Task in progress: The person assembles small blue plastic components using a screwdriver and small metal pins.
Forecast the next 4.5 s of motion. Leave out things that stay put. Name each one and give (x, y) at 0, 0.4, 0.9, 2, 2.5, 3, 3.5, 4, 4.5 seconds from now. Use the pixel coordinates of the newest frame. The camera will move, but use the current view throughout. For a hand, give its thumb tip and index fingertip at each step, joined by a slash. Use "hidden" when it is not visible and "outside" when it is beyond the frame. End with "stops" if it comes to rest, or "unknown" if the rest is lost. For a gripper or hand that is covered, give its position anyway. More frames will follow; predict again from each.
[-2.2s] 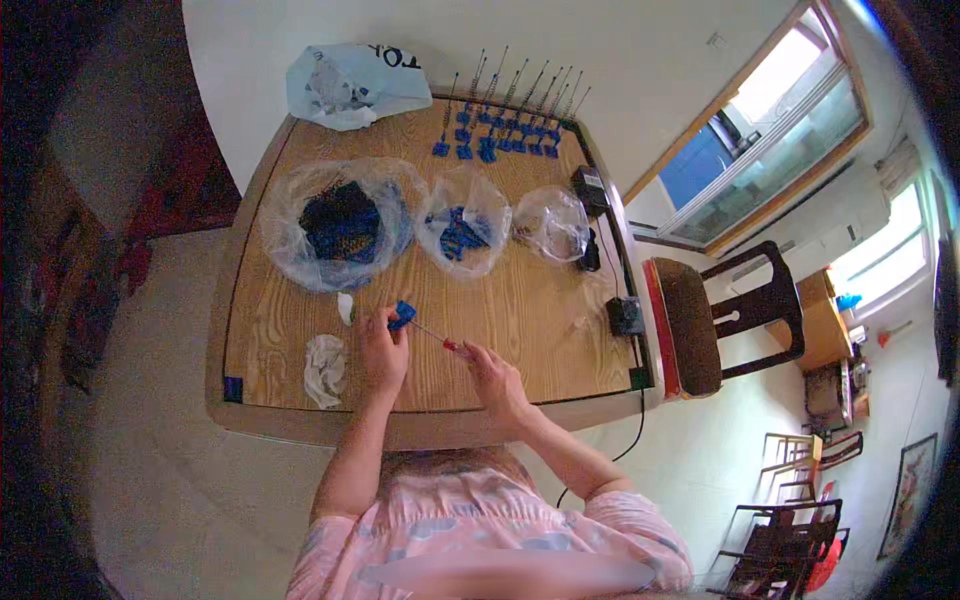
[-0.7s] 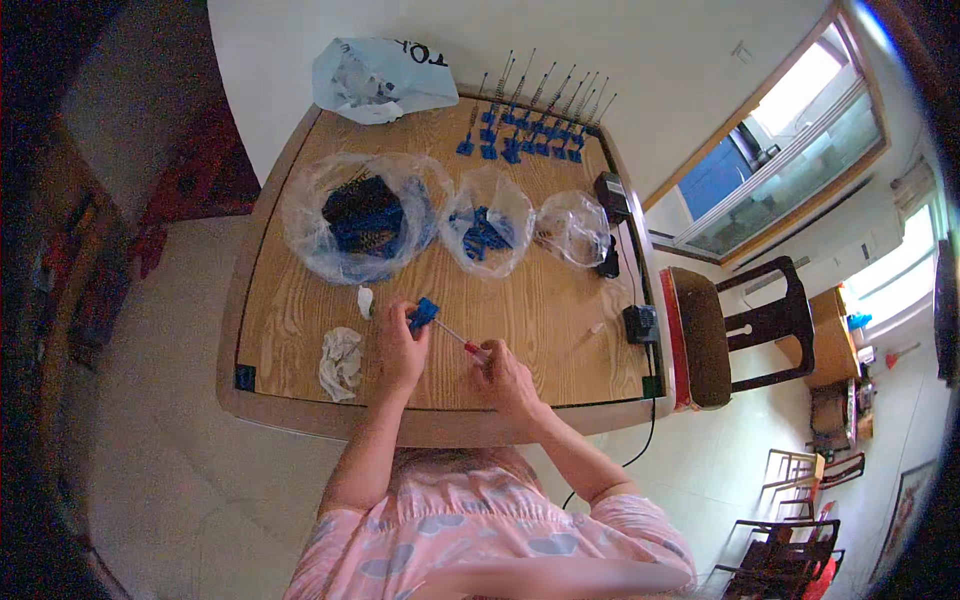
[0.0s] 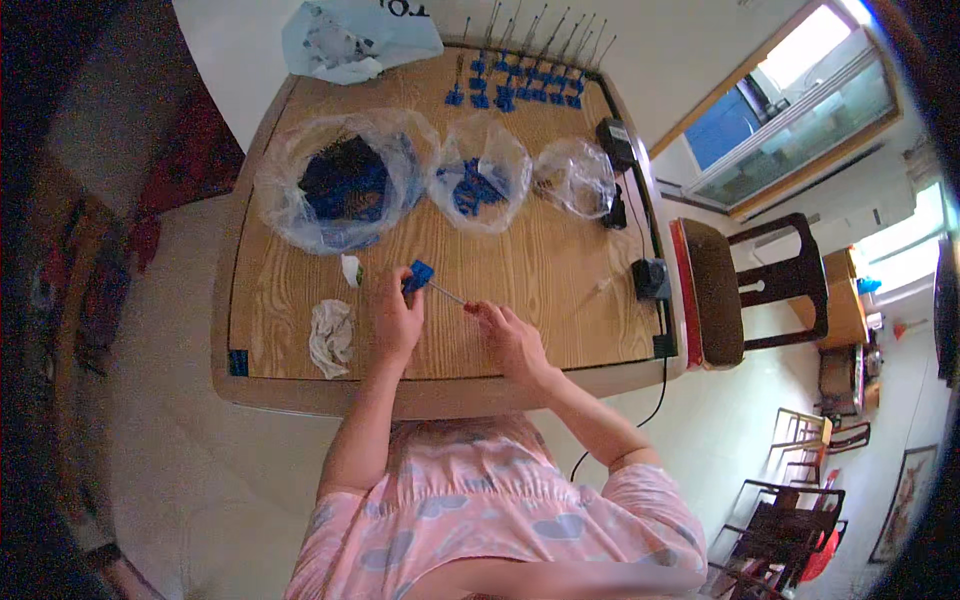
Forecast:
blue plastic component: (418, 276) (425, 290) (428, 294) (412, 301) (408, 306) (395, 305) (398, 321) (413, 323) (418, 318)
red-handled screwdriver: (470, 306) (486, 304) (489, 304) (471, 322) (477, 315) (501, 323) (498, 339) (490, 340) (485, 334)
left hand: (418, 289)/(406, 274) (417, 311)/(408, 279) (423, 312)/(426, 279) (416, 320)/(416, 287) (403, 328)/(408, 289) (396, 326)/(401, 288) (398, 342)/(404, 302) (411, 343)/(420, 304) (415, 337)/(424, 301)
right hand: (484, 325)/(476, 306) (501, 318)/(496, 303) (507, 318)/(497, 305) (495, 352)/(486, 328) (498, 342)/(488, 316) (513, 348)/(512, 333) (512, 364)/(511, 346) (506, 364)/(504, 345) (500, 357)/(497, 339)

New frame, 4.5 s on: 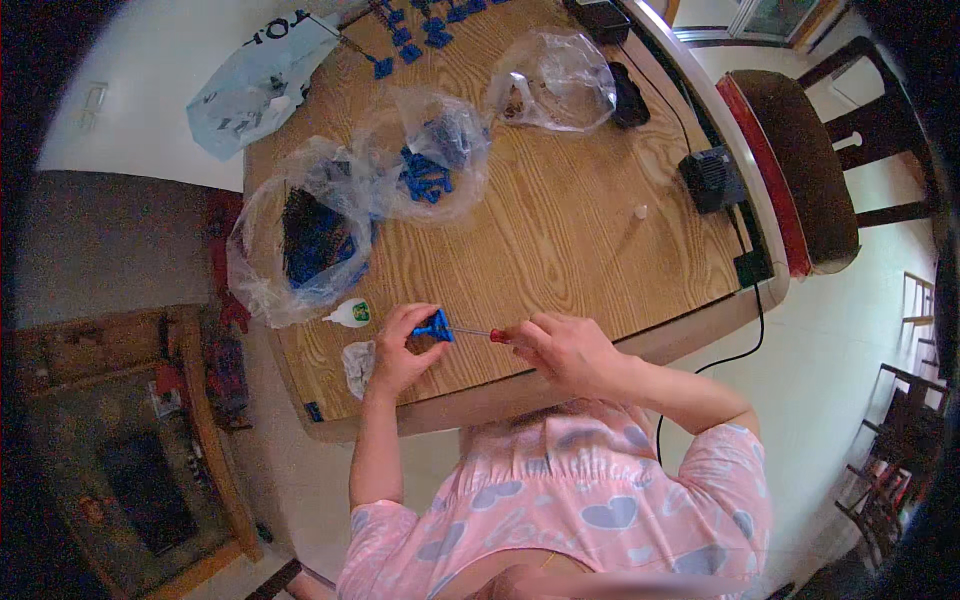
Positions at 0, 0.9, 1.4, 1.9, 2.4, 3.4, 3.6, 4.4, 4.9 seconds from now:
blue plastic component: (437, 325) (444, 306) stops
red-handled screwdriver: (497, 334) (502, 296) (504, 298) (505, 303) (505, 296) stops
right hand: (522, 355)/(514, 335) (513, 308)/(516, 290) (509, 307)/(523, 289) (518, 311)/(527, 290) (517, 306)/(524, 284) (511, 304)/(523, 283) (510, 301)/(518, 279) (520, 311)/(522, 288) (515, 300)/(516, 274)

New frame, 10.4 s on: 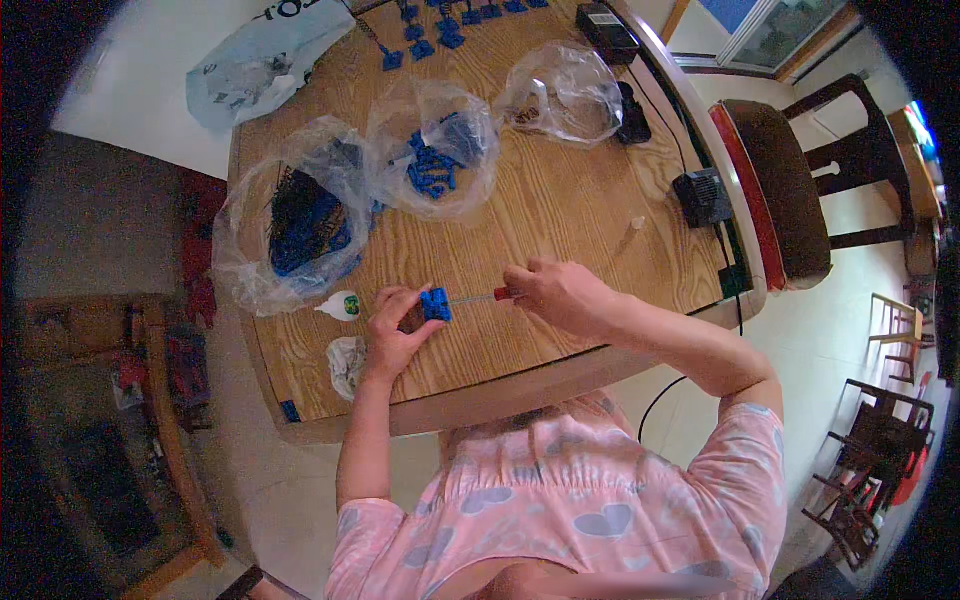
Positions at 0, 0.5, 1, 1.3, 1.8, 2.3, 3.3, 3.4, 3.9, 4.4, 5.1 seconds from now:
blue plastic component: (435, 304) (438, 303) (445, 301) (449, 300) (456, 296) (456, 295) (456, 292) (456, 292) (465, 289) stops
red-handled screwdriver: (501, 294) (501, 292) (503, 289) (507, 286) (515, 286) (517, 287) (514, 282) (515, 282) (522, 281) (531, 281) (534, 283)
small white glue bottle with green label: (342, 306) (342, 306) (342, 306) (342, 306) (342, 306) (342, 306) (342, 306) (342, 306) (342, 306) (342, 306) (392, 263)
left hand: (439, 326)/(427, 289) (441, 325)/(428, 289) (443, 323)/(431, 282) (447, 322)/(432, 281) (452, 320)/(437, 279) (453, 321)/(435, 277) (449, 318)/(430, 277) (445, 312)/(425, 277) (378, 349)/(366, 334) (364, 337)/(345, 330) (405, 283)/(382, 263)
right hand: (513, 306)/(522, 288) (516, 305)/(522, 287) (512, 297)/(514, 282) (518, 298)/(523, 282) (526, 290)/(523, 280) (529, 296)/(523, 285) (523, 292)/(514, 276) (524, 290)/(516, 274) (532, 289)/(528, 278) (542, 285)/(541, 274) (547, 290)/(543, 277)

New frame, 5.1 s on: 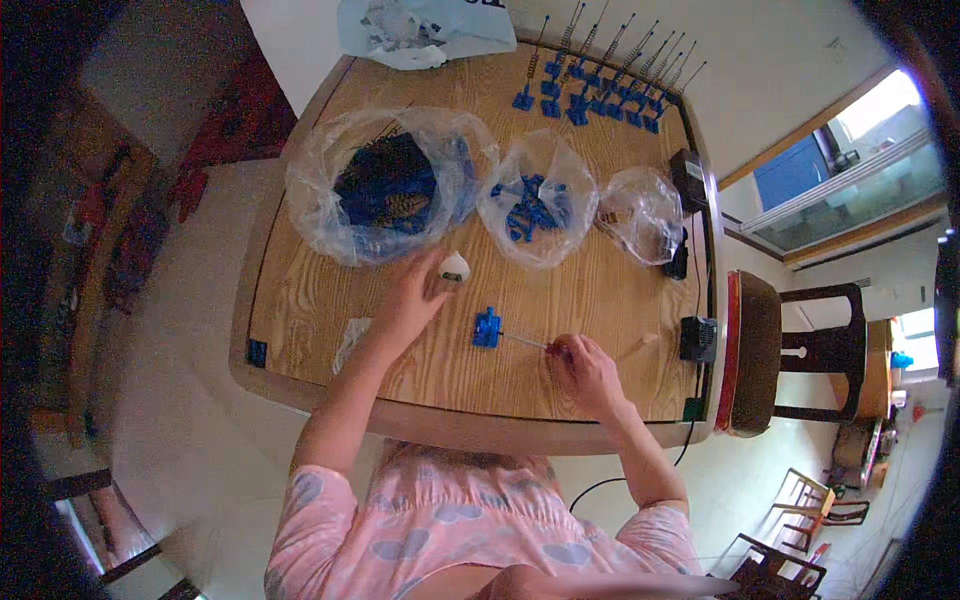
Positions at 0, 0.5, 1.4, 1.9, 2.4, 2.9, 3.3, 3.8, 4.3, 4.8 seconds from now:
blue plastic component: (487, 328) (487, 328) (483, 335) (484, 334) (484, 334) (484, 334) (483, 337) (489, 344) (493, 343) (500, 346)
red-handled screwdriver: (552, 348) (553, 345) (548, 358) (589, 371) (550, 341) (512, 313) (506, 325) (518, 337) (522, 336) (516, 344)
left hand: (441, 293)/(432, 265) (418, 332)/(414, 300) (487, 356)/(489, 312) (340, 327)/(385, 289) (323, 309)/(369, 275) (472, 350)/(467, 321) (476, 349)/(469, 325) (476, 348)/(477, 335) (476, 348)/(481, 336) (492, 357)/(493, 339)
right hand: (561, 358)/(561, 346) (561, 355)/(564, 345) (552, 369)/(553, 356) (564, 386)/(566, 362) (431, 432)/(414, 388) (501, 320)/(504, 308) (493, 333)/(497, 320) (498, 340)/(499, 327) (501, 340)/(502, 328) (504, 349)/(506, 332)

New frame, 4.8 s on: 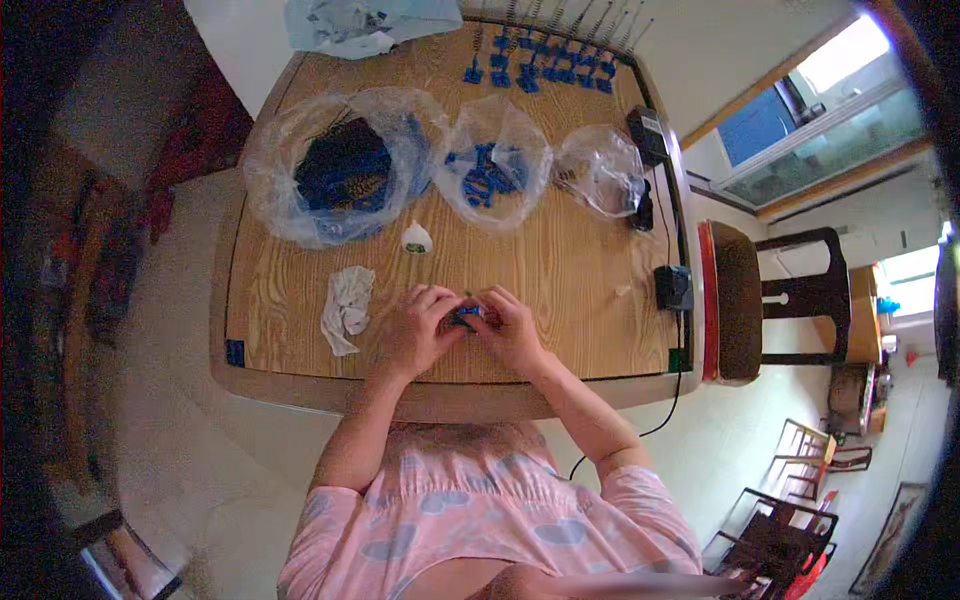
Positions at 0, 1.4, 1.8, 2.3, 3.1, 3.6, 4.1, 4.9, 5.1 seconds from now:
blue plastic component: (466, 313) (465, 310) (460, 307) (462, 307) (455, 303) (452, 299) (462, 305) (454, 305) (454, 305)
red-handled screwdriver: (483, 310) (516, 331) (506, 338) (504, 345) (506, 344) (507, 344) (509, 355) stops
left hand: (462, 327)/(460, 308) (438, 327)/(448, 302) (437, 322)/(443, 302) (434, 317)/(436, 302) (423, 316)/(425, 301) (423, 318)/(426, 299) (440, 327)/(446, 307) stops
right hand: (472, 317)/(472, 300) (530, 349)/(526, 331) (523, 363)/(520, 345) (517, 369)/(521, 353) (522, 368)/(532, 350) (526, 370)/(529, 353) (528, 372)/(529, 361) (524, 359)/(524, 347) (521, 361)/(519, 350)

